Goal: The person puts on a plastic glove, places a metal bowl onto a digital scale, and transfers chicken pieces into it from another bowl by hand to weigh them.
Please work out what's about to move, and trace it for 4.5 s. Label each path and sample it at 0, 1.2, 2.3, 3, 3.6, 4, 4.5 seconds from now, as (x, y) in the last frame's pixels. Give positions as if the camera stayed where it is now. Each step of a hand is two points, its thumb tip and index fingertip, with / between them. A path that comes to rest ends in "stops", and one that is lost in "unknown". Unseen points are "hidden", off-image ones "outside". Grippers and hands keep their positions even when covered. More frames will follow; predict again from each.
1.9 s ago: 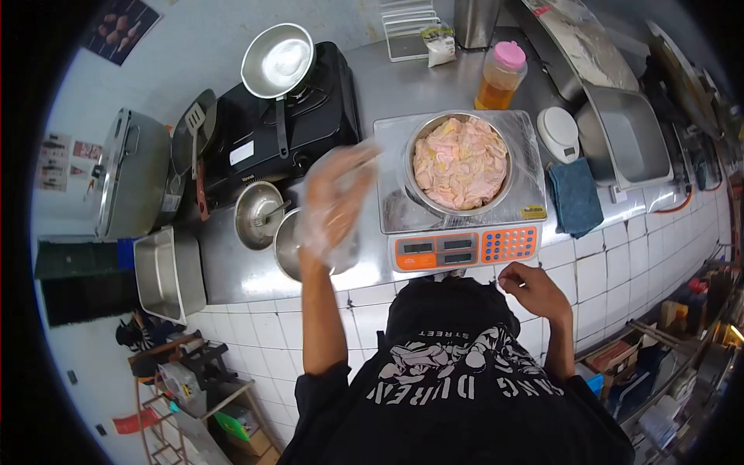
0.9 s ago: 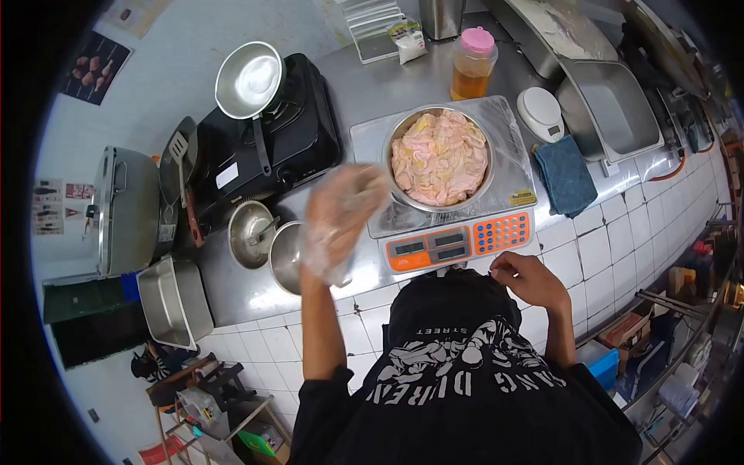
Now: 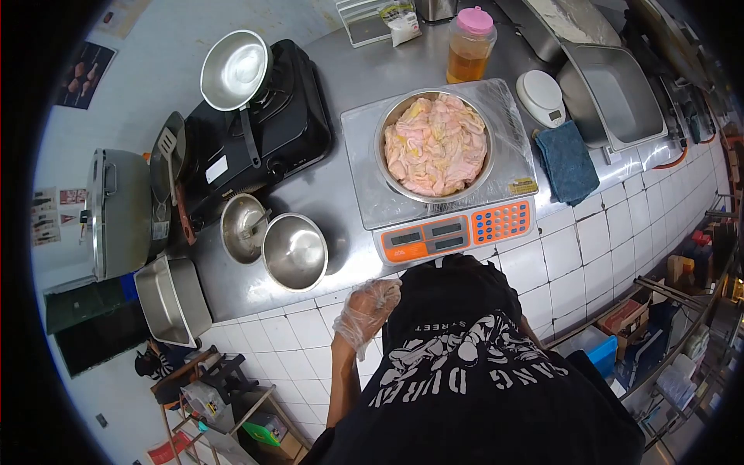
left hand: (398, 297)/(395, 284) (394, 293)/(392, 279) (378, 306)/(369, 286) (286, 325)/(290, 305) (270, 312)/(295, 296) (244, 321)/(286, 298) (249, 327)/(283, 298)
right hand: (515, 308)/(512, 313) (514, 298)/(512, 300) (505, 293)/(503, 289) (291, 326)/(284, 319) (280, 297)/(276, 291) (282, 308)/(281, 299) (291, 291)/(296, 286)

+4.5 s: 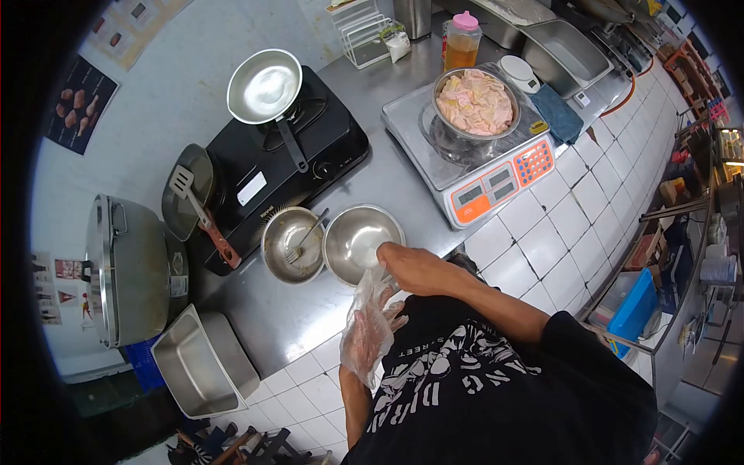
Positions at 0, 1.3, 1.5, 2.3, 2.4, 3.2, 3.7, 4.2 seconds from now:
steel mixing bowl: (475, 103) (475, 103) (475, 103) (475, 103) (475, 103) (475, 103) (474, 104) (469, 131)
pile of raw chicken pieces: (475, 102) (475, 102) (475, 102) (475, 102) (475, 102) (475, 102) (474, 103) (468, 130)
left hand: (353, 312)/(374, 282) (340, 310)/(364, 282) (333, 309)/(358, 281) (340, 310)/(363, 283) (340, 311)/(362, 282) (324, 314)/(345, 281) (332, 315)/(343, 294) (335, 313)/(334, 301)
right hand: (386, 265)/(388, 261) (393, 258)/(388, 233) (392, 282)/(386, 241) (400, 268)/(395, 246) (400, 266)/(397, 242) (454, 194)/(474, 164) (497, 129)/(501, 117) (505, 157)/(505, 133)

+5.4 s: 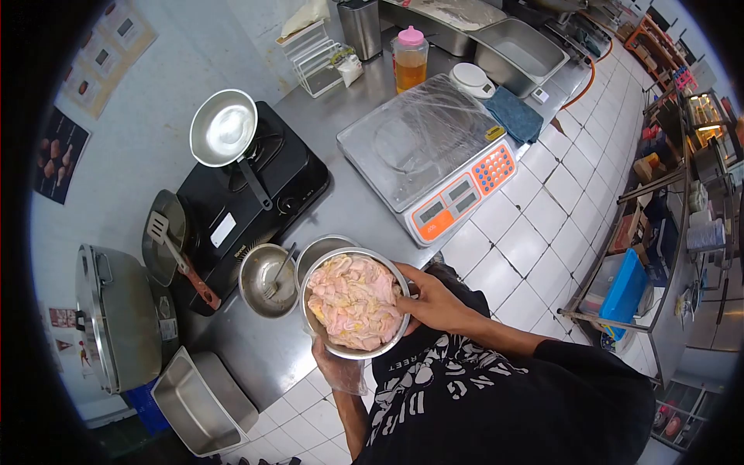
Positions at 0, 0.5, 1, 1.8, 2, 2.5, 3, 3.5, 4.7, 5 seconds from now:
steel mixing bowl: (355, 302) (373, 273) (357, 230) (384, 155) (401, 144) (410, 140) stops
pile of raw chicken pieces: (355, 302) (373, 273) (356, 230) (383, 154) (400, 143) (411, 139) stops
left hand: (317, 336)/(331, 308) (355, 300)/(329, 277) (359, 254)/(336, 239) (375, 170)/(356, 161) (385, 160)/(369, 148) (394, 151)/(377, 140) (327, 208)/(304, 211) (334, 223)/(318, 225) (342, 220)/(312, 223) (344, 221)/(312, 224)
right hand: (396, 303)/(389, 268) (420, 270)/(406, 230) (515, 169)/(527, 150) (514, 160)/(521, 149) (518, 159)/(522, 152) (520, 160)/(521, 156) (524, 154)/(524, 150) stops

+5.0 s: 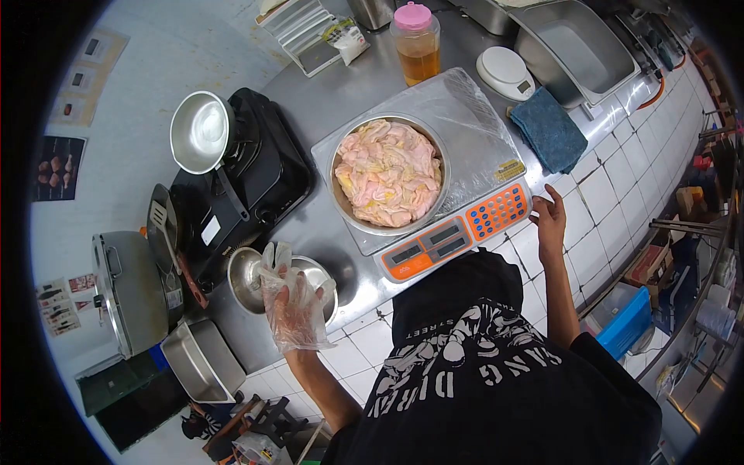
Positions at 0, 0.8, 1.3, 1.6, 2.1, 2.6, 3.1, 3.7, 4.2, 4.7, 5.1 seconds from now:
steel mixing bowl: (388, 174) (388, 174) (389, 173) (391, 173) (301, 320) (300, 345) (332, 316) (379, 314) (348, 312) (325, 287) (317, 286)
steel mixing bowl: (303, 292) (303, 292) (303, 292) (303, 292) (303, 292) (303, 292) (303, 292) (277, 314) (327, 181) (398, 146) (398, 146)
pile of raw chicken pieces: (388, 173) (388, 173) (388, 172) (390, 171) (299, 320) (299, 344) (331, 315) (380, 313) (347, 311) (325, 287) (316, 285)
left hand: (285, 291)/(268, 270) (278, 290)/(268, 271) (263, 326)/(254, 312) (273, 328)/(263, 310) (260, 353)/(278, 319) (258, 368)/(274, 337) (300, 335)/(293, 327) (299, 322)/(288, 315) (299, 208)/(291, 191) (265, 226)/(267, 195) (233, 306)/(235, 281)
right hand: (538, 199)/(544, 187) (543, 197)/(556, 182) (433, 204)/(446, 182) (428, 202)/(435, 189) (335, 332)/(338, 311) (317, 353)/(321, 335) (361, 327)/(366, 312) (415, 329)/(422, 316) (378, 320)/(381, 303) (346, 297)/(352, 282) (317, 352)/(290, 323)

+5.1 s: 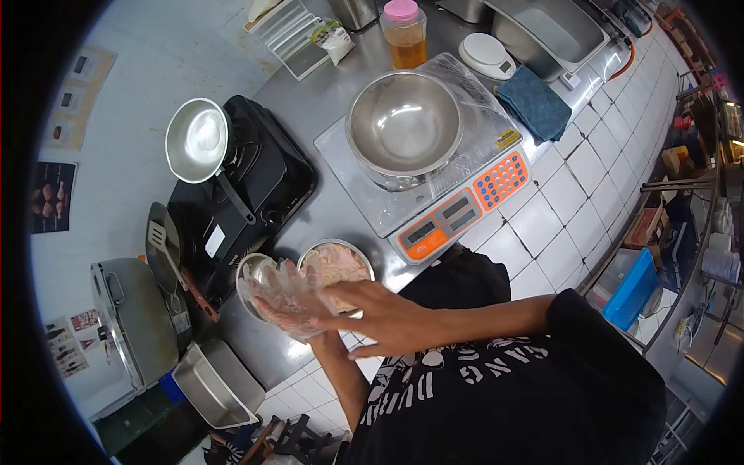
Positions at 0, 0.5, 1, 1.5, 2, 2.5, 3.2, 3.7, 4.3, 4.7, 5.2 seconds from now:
steel mixing bowl: (336, 273) (336, 273) (336, 273) (334, 277) (333, 280) (300, 286) (343, 72) (351, 69) (365, 52) (355, 45) (299, 77)
pile of raw chicken pieces: (336, 269) (336, 269) (336, 269) (334, 277) (334, 278) (305, 282) (346, 76) (364, 92) (397, 121) (405, 126) (405, 126)
left hand: (252, 304)/(251, 280) (252, 277)/(259, 249) (279, 318)/(276, 306) (323, 310)/(319, 305) (329, 307)/(316, 303) (298, 318)/(281, 308) (294, 105)/(282, 93) (300, 94)/(283, 65) (314, 101)/(304, 55) (295, 97)/(285, 59) (232, 149)/(206, 145)
right hand: (350, 338)/(321, 306) (368, 326)/(348, 315) (523, 174)/(531, 150) (523, 175)/(530, 152) (374, 288)/(378, 253) (346, 278)/(347, 250) (401, 34)/(392, 21) (404, 42)/(396, 29) (440, 47)/(434, 33) (452, 36)/(441, 15) (414, 33)/(405, 7)

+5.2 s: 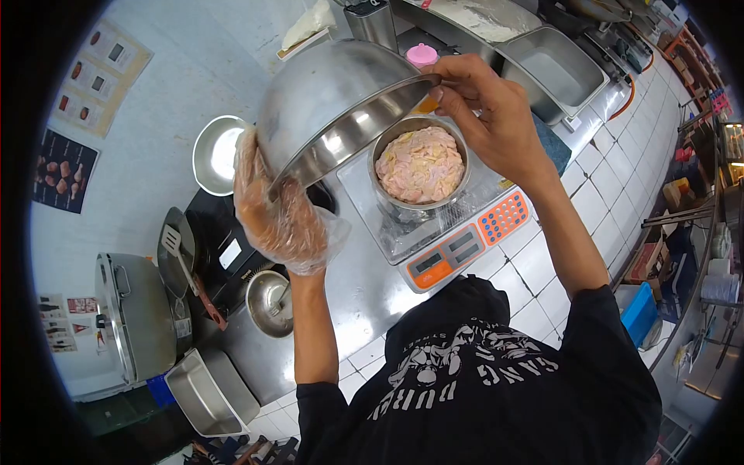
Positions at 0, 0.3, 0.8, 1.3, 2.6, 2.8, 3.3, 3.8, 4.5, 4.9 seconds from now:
steel mixing bowl: (343, 116) (321, 138) (296, 244) (339, 304) (351, 300) stops
left hand: (288, 168)/(267, 161) (267, 196)/(241, 182) (279, 289)/(261, 278) (326, 333)/(316, 326) (337, 314)/(307, 308) (399, 245)/(371, 210) (445, 169)/(443, 138) (391, 196)/(379, 164) (326, 312)/(322, 300) (331, 308)/(328, 296)
right hand: (438, 92)/(433, 71) (410, 103)/(401, 78) (500, 127)/(505, 102) (479, 177)/(489, 152) (418, 330)/(422, 321) (422, 329)/(426, 319) (439, 319)/(441, 311) (439, 319)/(441, 309) (423, 326)/(425, 317) (425, 323)/(428, 315)

